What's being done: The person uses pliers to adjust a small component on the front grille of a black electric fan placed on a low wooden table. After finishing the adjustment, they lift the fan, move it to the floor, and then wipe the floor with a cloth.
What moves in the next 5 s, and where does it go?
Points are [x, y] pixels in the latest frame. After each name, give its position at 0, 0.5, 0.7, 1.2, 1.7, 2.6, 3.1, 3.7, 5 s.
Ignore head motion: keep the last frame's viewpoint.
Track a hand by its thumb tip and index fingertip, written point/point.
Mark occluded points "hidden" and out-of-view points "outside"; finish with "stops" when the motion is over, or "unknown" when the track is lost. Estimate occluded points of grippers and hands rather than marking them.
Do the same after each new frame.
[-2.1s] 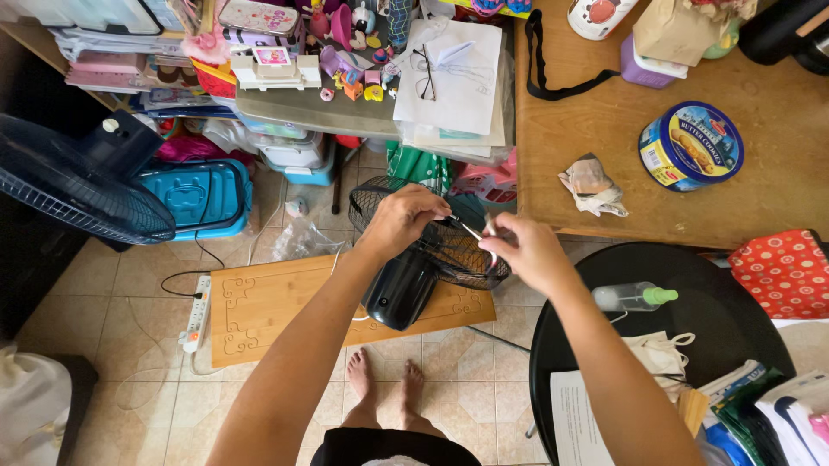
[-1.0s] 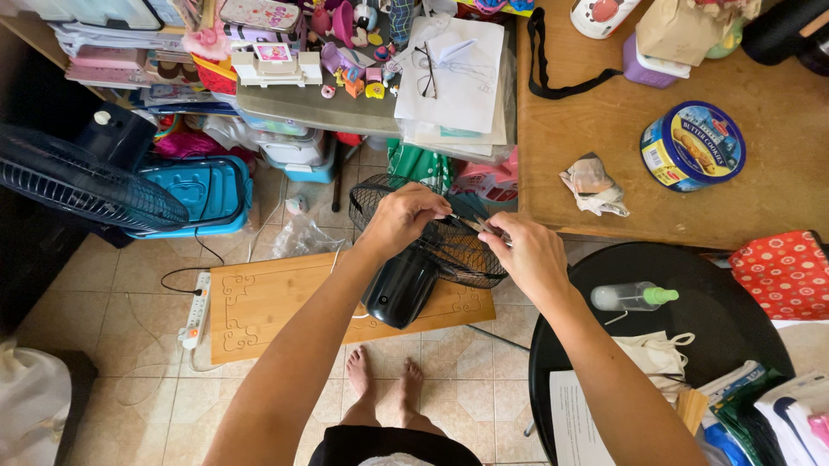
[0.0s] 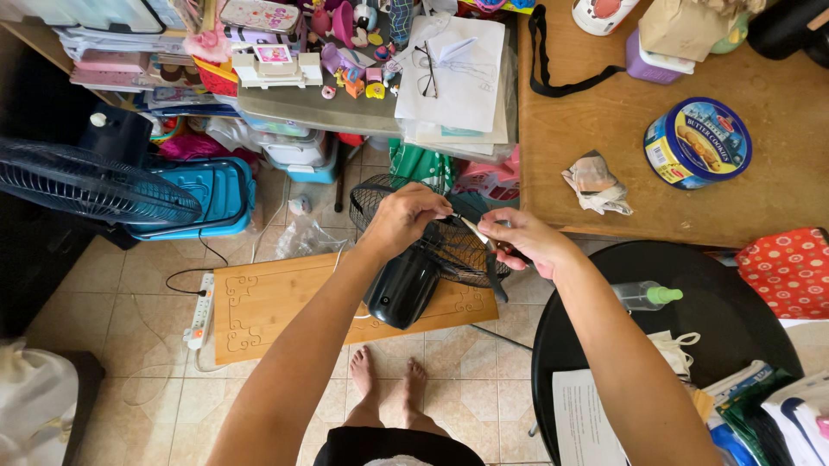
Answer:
black-handled needle-nose pliers: [496, 250] [497, 234] [493, 235] [496, 249] [490, 233] [494, 253] [487, 232] stops
right hand: [485, 225]/[484, 226] [484, 237]/[494, 232] [477, 236]/[487, 232] [482, 227]/[483, 208] [486, 237]/[488, 230] [482, 232]/[482, 212] [482, 234]/[487, 228] [480, 241]/[482, 229] [473, 238]/[484, 232]

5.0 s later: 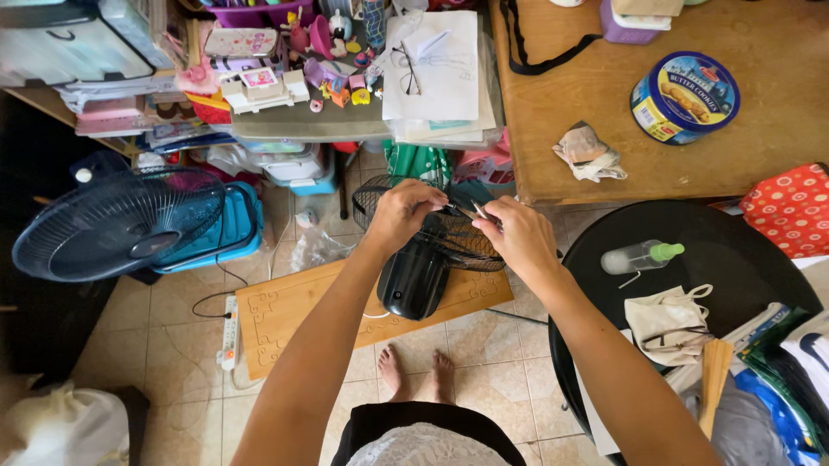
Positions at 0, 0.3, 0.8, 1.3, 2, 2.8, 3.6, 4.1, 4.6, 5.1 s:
black-handled needle-nose pliers: [487, 219] [487, 219] [488, 222] [490, 239] [487, 219] [483, 221] [485, 217] [487, 217] [490, 236] [495, 231]

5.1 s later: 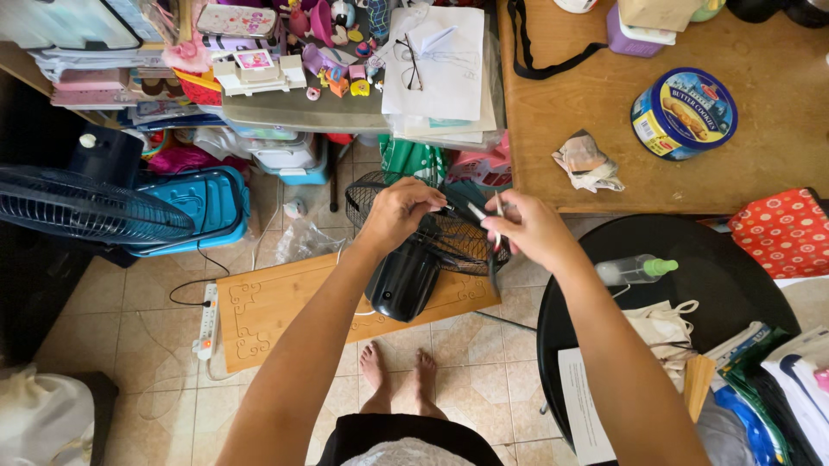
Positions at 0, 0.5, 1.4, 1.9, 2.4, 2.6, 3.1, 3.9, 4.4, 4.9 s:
black-handled needle-nose pliers: [492, 233] [484, 217] [491, 234] [478, 217] [482, 213] [478, 215] [482, 219] [489, 235] [493, 235] [482, 218]
right hand: [485, 223]/[487, 216] [480, 227]/[477, 212] [474, 212]/[472, 202] [478, 221]/[481, 214] [477, 221]/[473, 211] [472, 216]/[481, 210] [471, 216]/[479, 215] [472, 214]/[469, 202] [484, 218]/[488, 188] [475, 221]/[480, 212]

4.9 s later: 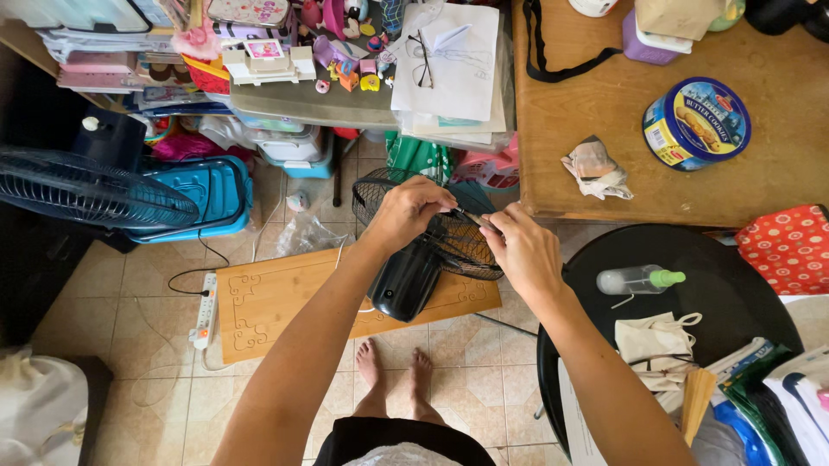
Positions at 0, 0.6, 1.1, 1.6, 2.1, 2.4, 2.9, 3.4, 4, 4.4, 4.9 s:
black-handled needle-nose pliers: [490, 225] [489, 222] [499, 241] [493, 224] [490, 222] [496, 221] [496, 223] [497, 241] [494, 223] stops
right hand: [482, 228]/[488, 219] [481, 226]/[492, 219] [485, 220]/[482, 207] [494, 228]/[495, 220] [494, 232]/[489, 219] [493, 230]/[488, 216] [493, 228]/[485, 210] [484, 223]/[491, 196] [493, 226]/[499, 219] [482, 231]/[490, 225] [480, 227]/[492, 219]

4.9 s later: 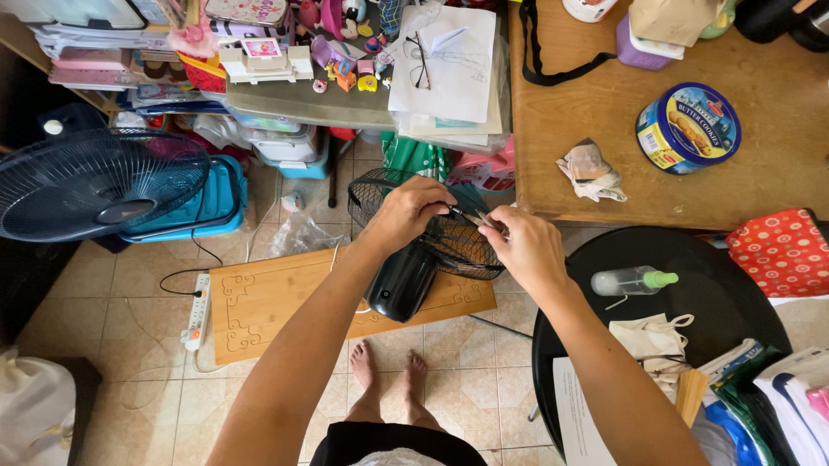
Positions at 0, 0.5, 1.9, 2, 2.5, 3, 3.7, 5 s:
black-handled needle-nose pliers: [492, 225] [496, 243] [488, 227] [490, 231] [495, 250] [490, 244] [497, 226] [499, 243]
right hand: [481, 228]/[493, 220] [486, 221]/[482, 207] [486, 232]/[490, 222] [483, 235]/[485, 202] [488, 229]/[490, 229] [481, 237]/[495, 221] [497, 240]/[498, 230] [491, 221]/[487, 216]

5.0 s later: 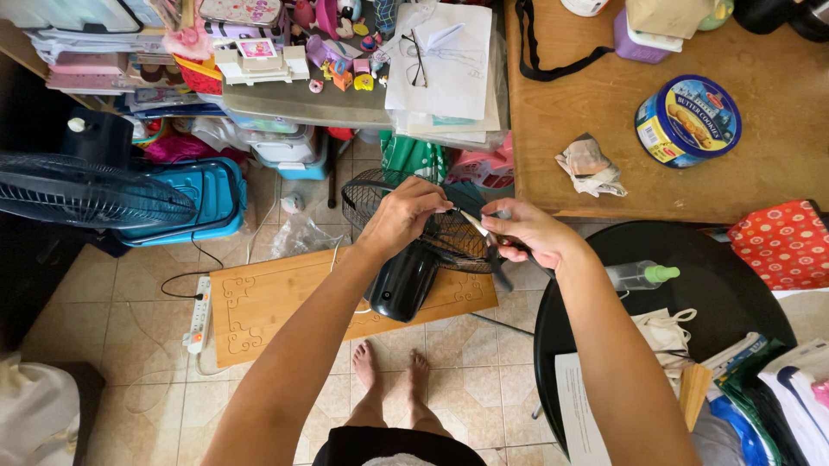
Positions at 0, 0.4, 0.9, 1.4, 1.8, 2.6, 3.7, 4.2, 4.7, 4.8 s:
black-handled needle-nose pliers: [496, 242] [489, 227] [491, 225] [491, 224] [485, 238] [482, 226] [488, 242] [486, 222] stops
right hand: [487, 220]/[484, 216] [486, 231]/[493, 222] [492, 245]/[481, 221] [492, 237]/[479, 218] [478, 229]/[480, 200] [483, 236]/[484, 227] [485, 224]/[478, 213] [488, 232]/[485, 219] [494, 242]/[480, 218] [498, 247]/[481, 219]

